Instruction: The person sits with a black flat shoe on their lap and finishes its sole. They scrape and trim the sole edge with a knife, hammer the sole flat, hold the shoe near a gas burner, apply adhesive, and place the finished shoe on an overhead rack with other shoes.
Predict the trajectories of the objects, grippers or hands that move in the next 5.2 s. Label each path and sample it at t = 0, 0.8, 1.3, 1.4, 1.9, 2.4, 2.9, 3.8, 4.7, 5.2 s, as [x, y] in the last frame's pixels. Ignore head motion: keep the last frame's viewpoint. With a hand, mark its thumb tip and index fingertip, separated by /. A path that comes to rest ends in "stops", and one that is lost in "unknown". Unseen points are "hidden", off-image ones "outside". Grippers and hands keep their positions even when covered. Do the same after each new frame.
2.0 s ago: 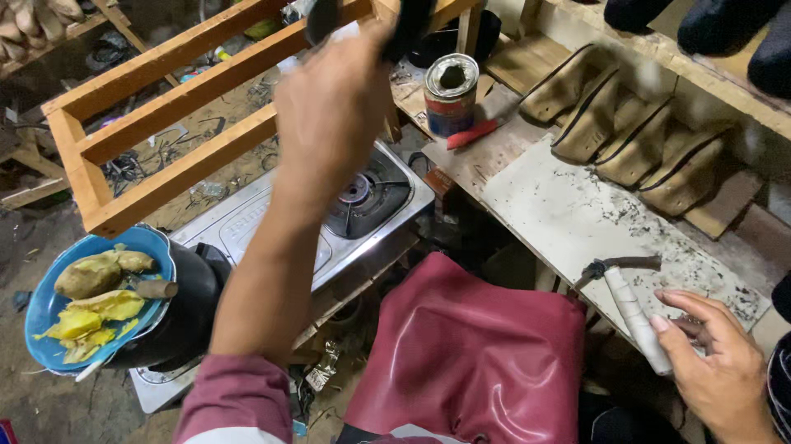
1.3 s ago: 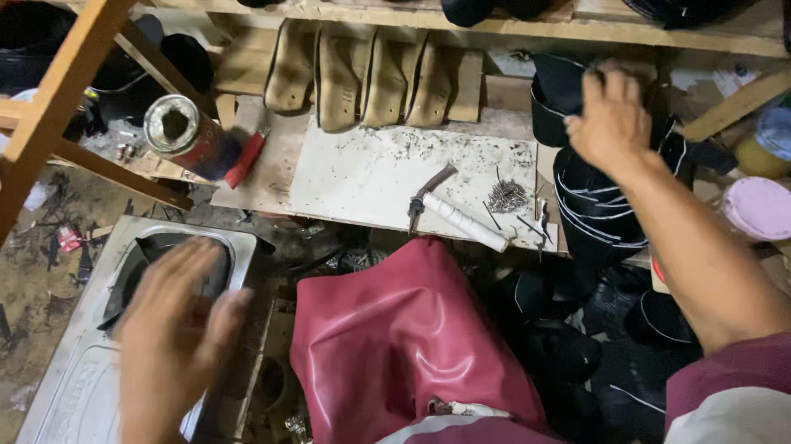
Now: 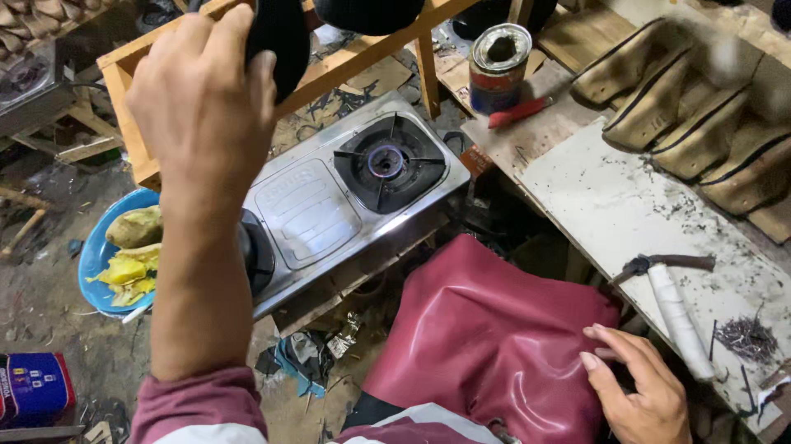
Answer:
black shoe upper: [277, 44] [266, 97] stops
wooden shoe last: [750, 175] [750, 175] [772, 186] [781, 182] [694, 222] [491, 315] [504, 234] [366, 135] [489, 315] [500, 332]
left hand: [270, 51]/[251, 3] [480, 363]/[484, 322] [479, 353]/[483, 316] [480, 353]/[484, 316] [510, 340]/[502, 290] [468, 310]/[470, 257] [492, 337]/[488, 295] [469, 318]/[476, 307] [452, 297]/[459, 295] [415, 147]/[406, 108]
right hand: [585, 359]/[596, 325] [730, 241]/[771, 231] [746, 183]/[786, 209] [757, 187]/outside [698, 291]/[721, 259] [535, 358]/[553, 319] [537, 256]/[557, 235] [375, 136]/[383, 122] [541, 348]/[544, 320] [535, 372]/[550, 339]

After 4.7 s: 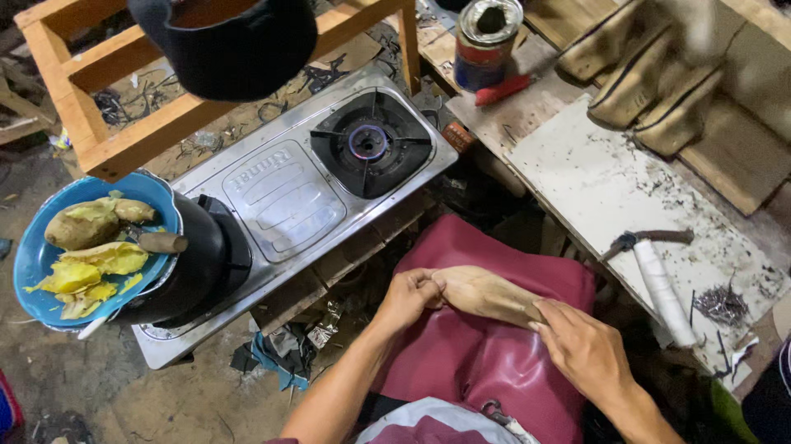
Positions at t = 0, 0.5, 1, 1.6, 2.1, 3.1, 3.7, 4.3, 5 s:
black shoe upper: hidden hidden [467, 59] [517, 308] [492, 334] [498, 320] [497, 313] [499, 318] [508, 335]
wooden shoe last: [489, 296] [512, 315] [539, 325] [539, 325] [539, 325] [530, 337] [520, 328] [531, 337] [548, 362]
left hand: [444, 279]/[449, 276] [421, 121]/[415, 75] [460, 72]/[466, 68] [450, 339]/[432, 296] [413, 324]/[421, 306] [425, 300]/[423, 298] [427, 296]/[422, 295] [420, 294]/[414, 298] [413, 314]/[410, 313]
right hand: [537, 325]/[540, 297] [535, 349]/[549, 316] [573, 381]/[576, 373] [540, 399]/[544, 390] [572, 404]/[578, 395] [559, 372]/[569, 339] [570, 370]/[571, 345] [560, 370]/[568, 341] [585, 385]/[587, 355]

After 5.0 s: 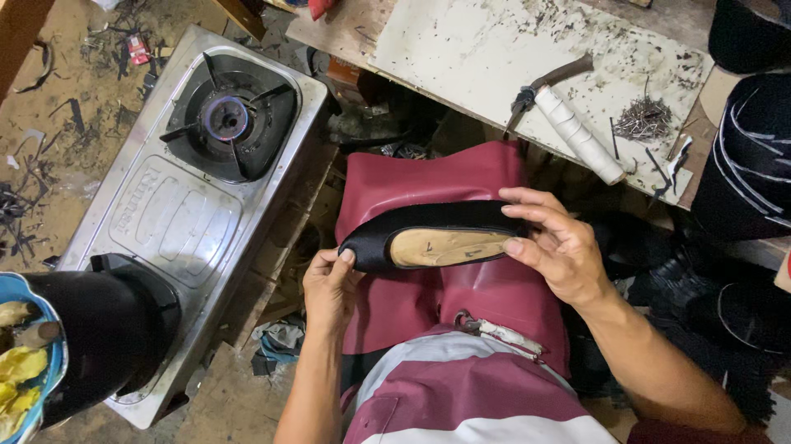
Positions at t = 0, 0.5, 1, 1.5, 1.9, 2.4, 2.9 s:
black shoe upper: [430, 233] [430, 242] [431, 240] [432, 231] [438, 224] [440, 227] [440, 213]
wooden shoe last: [442, 247] [443, 255] [441, 253] [435, 244] [432, 240] [435, 242] [437, 213]
left hand: [347, 254]/[344, 254] [344, 255]/[345, 260] [345, 253]/[342, 259] [348, 248]/[345, 253] [356, 242]/[352, 245] [355, 246]/[355, 250] [369, 242]/[367, 247]
right hand: [510, 247]/[504, 216] [519, 276]/[504, 245] [514, 272]/[505, 249] [522, 261]/[513, 231] [534, 239]/[530, 215] [546, 240]/[534, 215] [471, 255]/[471, 247]

